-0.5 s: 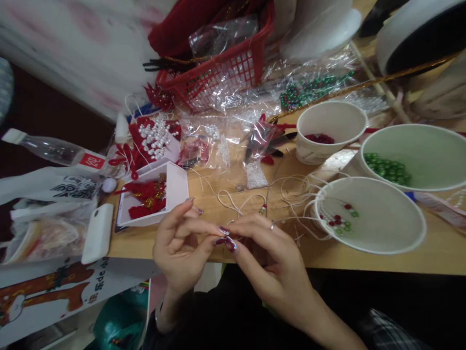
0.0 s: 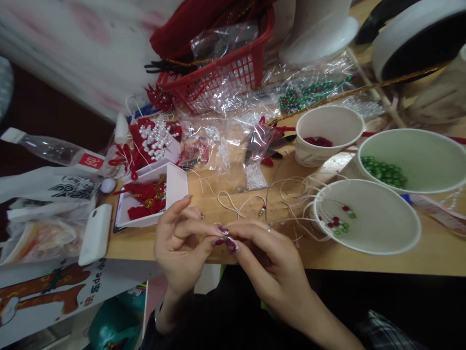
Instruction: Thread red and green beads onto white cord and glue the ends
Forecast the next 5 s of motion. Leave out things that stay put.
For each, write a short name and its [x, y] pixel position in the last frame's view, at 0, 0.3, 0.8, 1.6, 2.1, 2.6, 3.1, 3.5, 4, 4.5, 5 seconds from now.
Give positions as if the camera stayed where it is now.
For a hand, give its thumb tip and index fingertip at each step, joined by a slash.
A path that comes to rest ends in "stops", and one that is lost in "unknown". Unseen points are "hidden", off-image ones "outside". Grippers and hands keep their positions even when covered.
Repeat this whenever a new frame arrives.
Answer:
white cord: [239, 212] [239, 214] [238, 215] [237, 214] [237, 214] [229, 216] [226, 217] [218, 219] [221, 217] [219, 222] [191, 255]
left hand: [218, 232]/[186, 199] [222, 232]/[186, 191] [220, 233]/[187, 195] [217, 240]/[203, 195] [218, 240]/[200, 197] [222, 235]/[223, 238] [222, 239]/[222, 239] [216, 242]/[225, 235] [213, 231]/[223, 233] [211, 229]/[218, 240] unknown
right hand: [234, 243]/[220, 235] [233, 243]/[221, 245] [233, 245]/[220, 248] [229, 247]/[215, 252] [230, 245]/[216, 251] [233, 243]/[213, 242] [230, 245]/[211, 244] [229, 243]/[214, 241] [233, 233]/[225, 228] [225, 237]/[219, 235] [230, 215]/[225, 218]

